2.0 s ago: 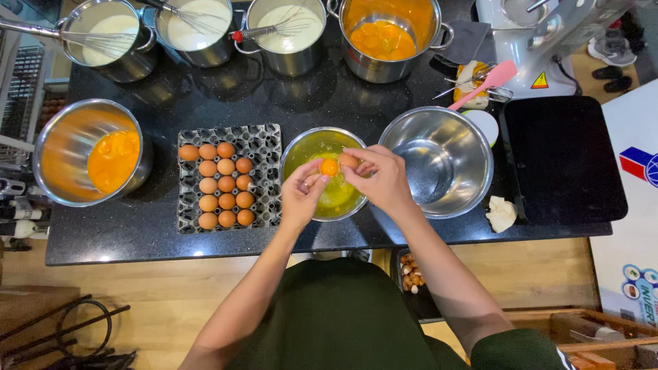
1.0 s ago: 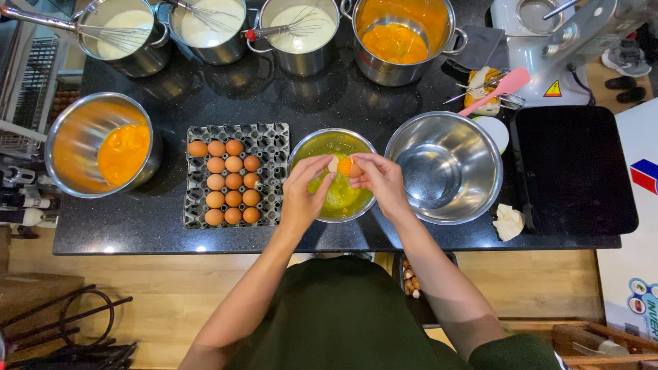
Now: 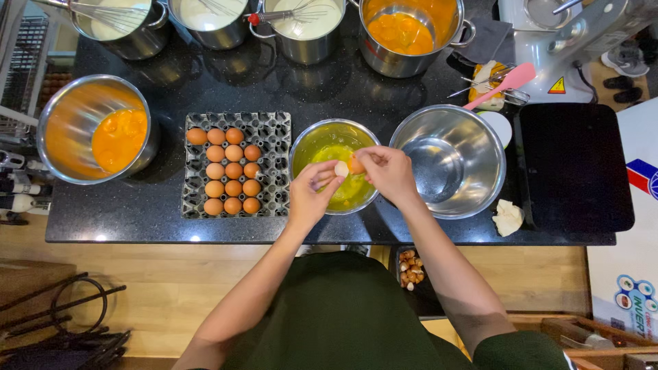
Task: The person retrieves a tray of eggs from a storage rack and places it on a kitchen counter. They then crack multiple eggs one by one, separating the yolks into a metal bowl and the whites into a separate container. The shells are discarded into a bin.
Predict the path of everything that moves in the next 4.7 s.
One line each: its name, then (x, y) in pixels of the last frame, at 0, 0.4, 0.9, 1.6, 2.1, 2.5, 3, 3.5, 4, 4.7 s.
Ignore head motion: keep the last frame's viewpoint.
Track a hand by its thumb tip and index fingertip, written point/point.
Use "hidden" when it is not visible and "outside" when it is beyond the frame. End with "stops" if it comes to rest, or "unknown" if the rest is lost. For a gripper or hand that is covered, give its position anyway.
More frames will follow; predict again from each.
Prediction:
cracked brown egg: (350, 166) (333, 164) (341, 165) (344, 163) (351, 172) (342, 182) (318, 193) (309, 165) (343, 162) (418, 161)
left hand: (340, 179)/(336, 162) (330, 178)/(323, 159) (329, 176)/(326, 157) (330, 177)/(329, 159) (327, 180)/(325, 163) (320, 181)/(317, 166) (308, 181)/(304, 165) (296, 173)/(288, 159) (329, 177)/(324, 161) (350, 172)/(344, 155)
right hand: (360, 154)/(357, 152) (361, 152)/(366, 143) (357, 159)/(347, 155) (363, 153)/(351, 148) (360, 165)/(358, 158) (346, 174)/(344, 172) (315, 186)/(320, 189) (316, 152)/(312, 156) (353, 147)/(348, 150) (424, 153)/(425, 150)

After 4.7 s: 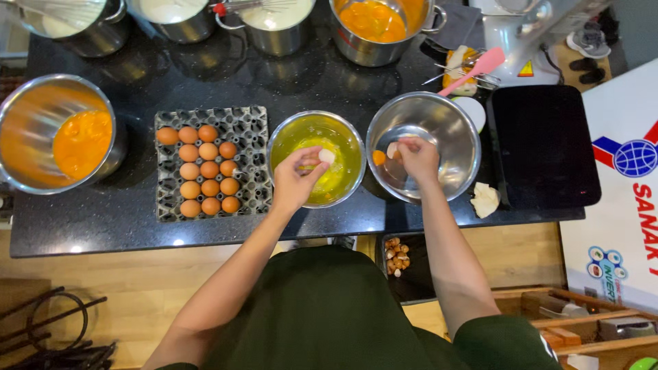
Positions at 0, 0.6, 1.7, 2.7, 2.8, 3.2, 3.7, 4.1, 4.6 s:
cracked brown egg: (394, 151) (459, 181) hidden hidden hidden hidden hidden hidden hidden
brown egg: (227, 150) (227, 150) (327, 172) (336, 169) (330, 168) (320, 162) (313, 155) stops
left hand: (327, 165)/(320, 149) (439, 184)/(438, 151) (321, 174)/(314, 160) (319, 183)/(318, 165) (317, 179)/(316, 162) (310, 172)/(305, 156) (299, 166)/(298, 152) (292, 164)/(290, 147) (298, 164)/(298, 146)
right hand: (400, 144)/(400, 140) (476, 180)/(466, 170) (324, 186)/(319, 162) (327, 174)/(336, 157) (325, 168)/(329, 158) (313, 175)/(316, 156) (323, 164)/(322, 146) (331, 158)/(327, 140) (327, 156)/(320, 144)

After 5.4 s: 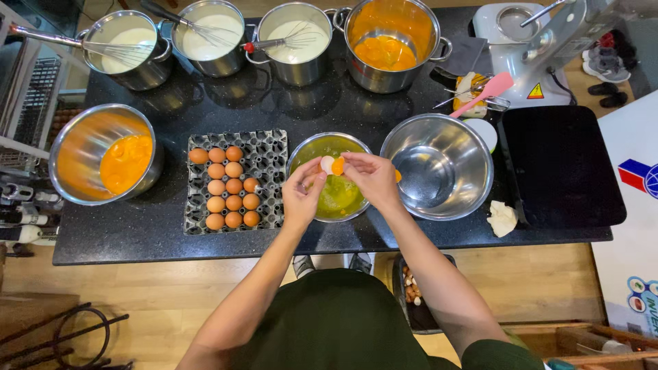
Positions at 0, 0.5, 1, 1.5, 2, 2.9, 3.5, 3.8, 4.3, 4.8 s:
brown egg: (333, 165) (322, 166) (329, 168) (328, 167) (337, 167) (324, 172) (325, 191) (308, 196) (298, 163) (320, 162)
left hand: (324, 175)/(320, 159) (314, 174)/(310, 158) (322, 177)/(320, 158) (314, 174)/(312, 156) (310, 173)/(307, 156) (311, 183)/(307, 168) (296, 179)/(291, 166) (288, 182)/(282, 169) (281, 183)/(276, 170) (302, 179)/(297, 165)
right hand: (345, 165)/(343, 154) (345, 176)/(345, 161) (339, 172)/(336, 159) (342, 167)/(335, 158) (351, 162)/(341, 157) (331, 182)/(330, 164) (332, 202)/(320, 184) (314, 207)/(307, 191) (301, 171)/(303, 155) (326, 172)/(324, 151)

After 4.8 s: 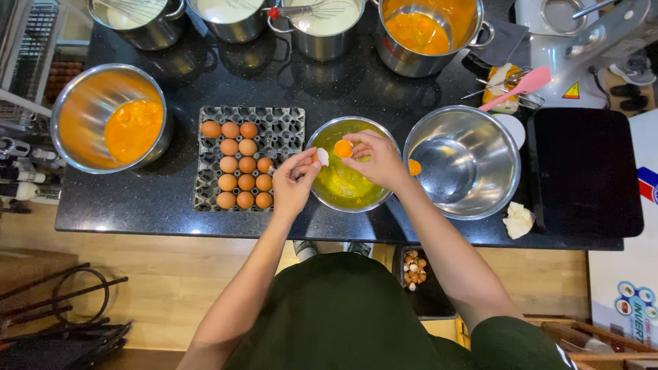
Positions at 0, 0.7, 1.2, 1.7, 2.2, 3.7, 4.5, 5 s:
brown egg: (339, 150) (343, 162) (378, 150) (427, 160) (442, 156) (489, 220) hidden hidden
brown egg with a white fleck: (265, 164) (265, 164) (265, 164) (265, 164) (265, 164) (265, 164) (254, 164) (290, 180)
left hand: (318, 166)/(314, 151) (331, 171)/(331, 158) (331, 172)/(333, 160) (384, 162)/(382, 145) (431, 150)/(425, 139) (410, 168)/(403, 150) (253, 169)/(260, 143) (288, 190)/(282, 150)
right hand: (344, 161)/(345, 139) (351, 173)/(345, 151) (382, 165)/(377, 139) (423, 170)/(429, 151) (441, 169)/(456, 147) (476, 224)/(498, 208) (430, 197)/(438, 182) (301, 194)/(300, 166)

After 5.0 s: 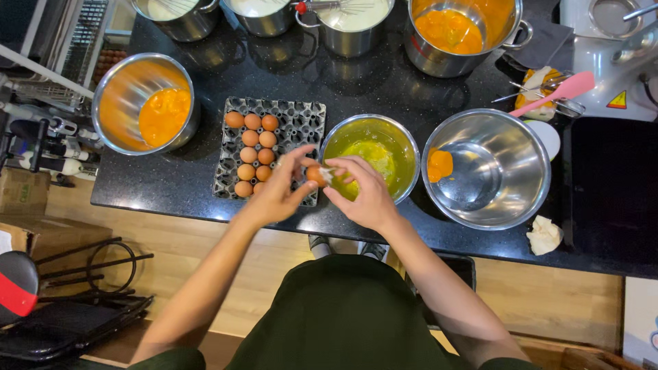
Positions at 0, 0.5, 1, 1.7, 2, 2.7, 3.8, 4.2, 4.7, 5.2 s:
brown egg with a white fleck: (318, 176) (369, 198) (468, 261) (488, 294) (487, 289) (484, 280) (466, 272) (463, 270) (477, 282) (553, 334)
left hand: (315, 186)/(312, 146) (368, 208)/(370, 169) (475, 267)/(486, 237) (497, 297)/(503, 280) (498, 294)/(500, 275) (495, 284)/(496, 269) (477, 275)/(477, 260) (472, 273)/(472, 258) (487, 285)/(488, 269) (563, 342)/(568, 308)
right hand: (328, 191)/(328, 162) (384, 202)/(387, 197) (491, 286)/(488, 287) (442, 279)/(450, 283) (460, 281)/(460, 283) (438, 286)/(437, 282) (449, 281)/(464, 285) (439, 278)/(443, 279) (492, 299)/(493, 293) (576, 346)/(604, 335)

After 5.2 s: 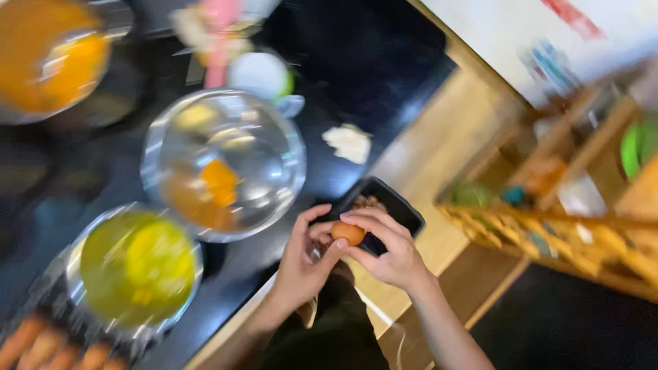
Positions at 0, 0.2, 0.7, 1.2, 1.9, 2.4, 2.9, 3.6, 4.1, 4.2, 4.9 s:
brown egg with a white fleck: (347, 232) (261, 255) (124, 282) (123, 276) (117, 268) (103, 264) (81, 275) (65, 272) (74, 266) (71, 269) (59, 276)
left hand: (342, 244)/(329, 209) (255, 274)/(234, 234) (104, 323)/(105, 308) (106, 305)/(85, 290) (125, 272)/(112, 260) (110, 280)/(95, 264) (80, 297)/(52, 284) (10, 326)/outside (87, 283)/(62, 272) (88, 282)/(63, 273) (45, 312)/outside
right hand: (341, 245)/(346, 216) (260, 274)/(251, 240) (139, 291)/(105, 278) (136, 263)/(140, 245) (124, 277)/(98, 262) (112, 262)/(87, 248) (106, 266)/(89, 249) (115, 246)/(98, 230) (86, 267)/(70, 247) (81, 271)/(64, 250) (100, 259)/(83, 240)

